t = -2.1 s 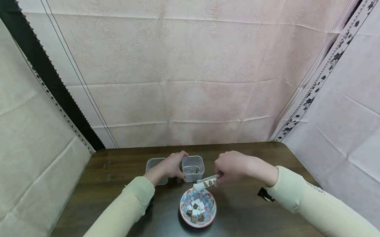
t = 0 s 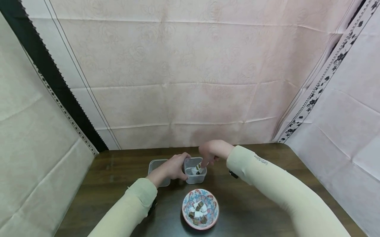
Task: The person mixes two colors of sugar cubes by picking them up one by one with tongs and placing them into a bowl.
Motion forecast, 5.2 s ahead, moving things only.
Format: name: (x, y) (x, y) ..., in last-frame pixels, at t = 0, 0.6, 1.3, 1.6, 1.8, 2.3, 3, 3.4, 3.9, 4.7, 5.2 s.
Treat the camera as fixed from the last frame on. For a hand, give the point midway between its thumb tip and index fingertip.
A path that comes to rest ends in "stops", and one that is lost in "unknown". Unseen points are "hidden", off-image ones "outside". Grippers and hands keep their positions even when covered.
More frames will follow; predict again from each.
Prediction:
small white patterned tongs: (200, 167) (195, 166) (196, 165) (195, 167) (196, 167) (197, 164) (210, 175) (214, 188) (216, 194) (205, 168) (199, 164)
right hand: (206, 166) (199, 165) (199, 165) (197, 166) (198, 164) (203, 163) (221, 174) (225, 187) (226, 193) (216, 168) (206, 162)

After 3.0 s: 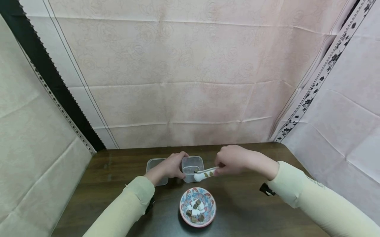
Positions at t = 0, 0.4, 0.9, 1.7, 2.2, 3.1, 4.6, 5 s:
small white patterned tongs: (207, 173) (212, 186) (213, 192) (203, 167) (197, 163) (195, 168) (204, 164) (209, 176)
right hand: (218, 173) (222, 185) (223, 191) (213, 167) (203, 160) (199, 163) (214, 163) (221, 176)

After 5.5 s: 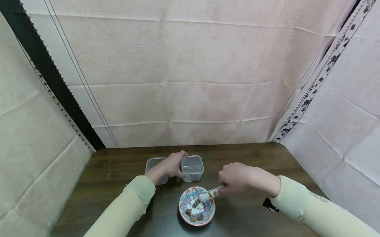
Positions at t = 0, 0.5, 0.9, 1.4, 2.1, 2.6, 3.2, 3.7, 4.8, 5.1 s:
small white patterned tongs: (212, 193) (211, 193) (207, 179) (203, 163) (197, 163) (195, 167) (196, 165) (200, 163) (213, 193) (211, 198)
white sugar cube: hidden hidden hidden hidden hidden hidden hidden (194, 167) (203, 196) (201, 201)
right hand: (223, 193) (224, 192) (220, 179) (213, 163) (203, 162) (198, 166) (199, 164) (209, 162) (225, 193) (224, 196)

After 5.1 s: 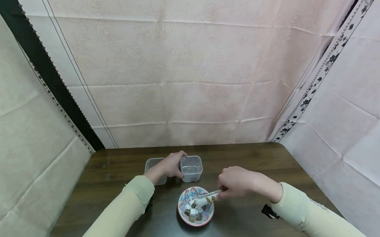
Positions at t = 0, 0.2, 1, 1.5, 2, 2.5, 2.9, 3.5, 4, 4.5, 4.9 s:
small white patterned tongs: (209, 198) (206, 200) (205, 183) (200, 162) (196, 163) (194, 166) (194, 167) (195, 167) (194, 166) (193, 160) (198, 159)
right hand: (222, 196) (219, 198) (216, 184) (211, 162) (204, 162) (197, 162) (198, 164) (198, 166) (198, 163) (200, 160) (208, 156)

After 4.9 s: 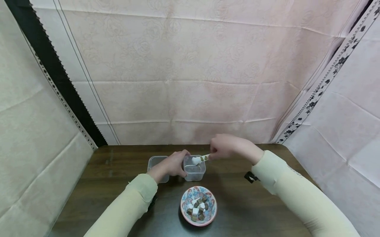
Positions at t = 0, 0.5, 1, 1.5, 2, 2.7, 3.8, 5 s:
small white patterned tongs: (202, 159) (209, 175) (206, 192) (204, 192) (203, 174) (201, 160) (199, 167) (203, 162)
white sugar cube: (195, 161) (200, 177) (197, 195) (194, 196) hidden hidden hidden hidden
right hand: (213, 156) (223, 174) (219, 190) (217, 190) (217, 176) (210, 161) (204, 166) (214, 160)

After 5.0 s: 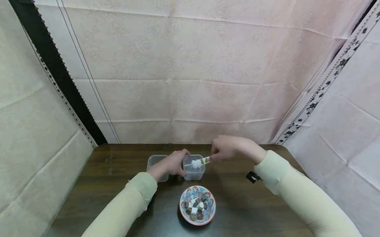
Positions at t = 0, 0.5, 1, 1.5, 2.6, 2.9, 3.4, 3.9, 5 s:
small white patterned tongs: (203, 161) (207, 174) (207, 187) (204, 189) (201, 162) (199, 163) (196, 168) stops
white sugar cube: (195, 164) (198, 178) (197, 191) (194, 192) hidden hidden hidden hidden hidden
right hand: (214, 160) (221, 174) (220, 185) (217, 188) (212, 160) (208, 160) (203, 166) (204, 161) (199, 164)

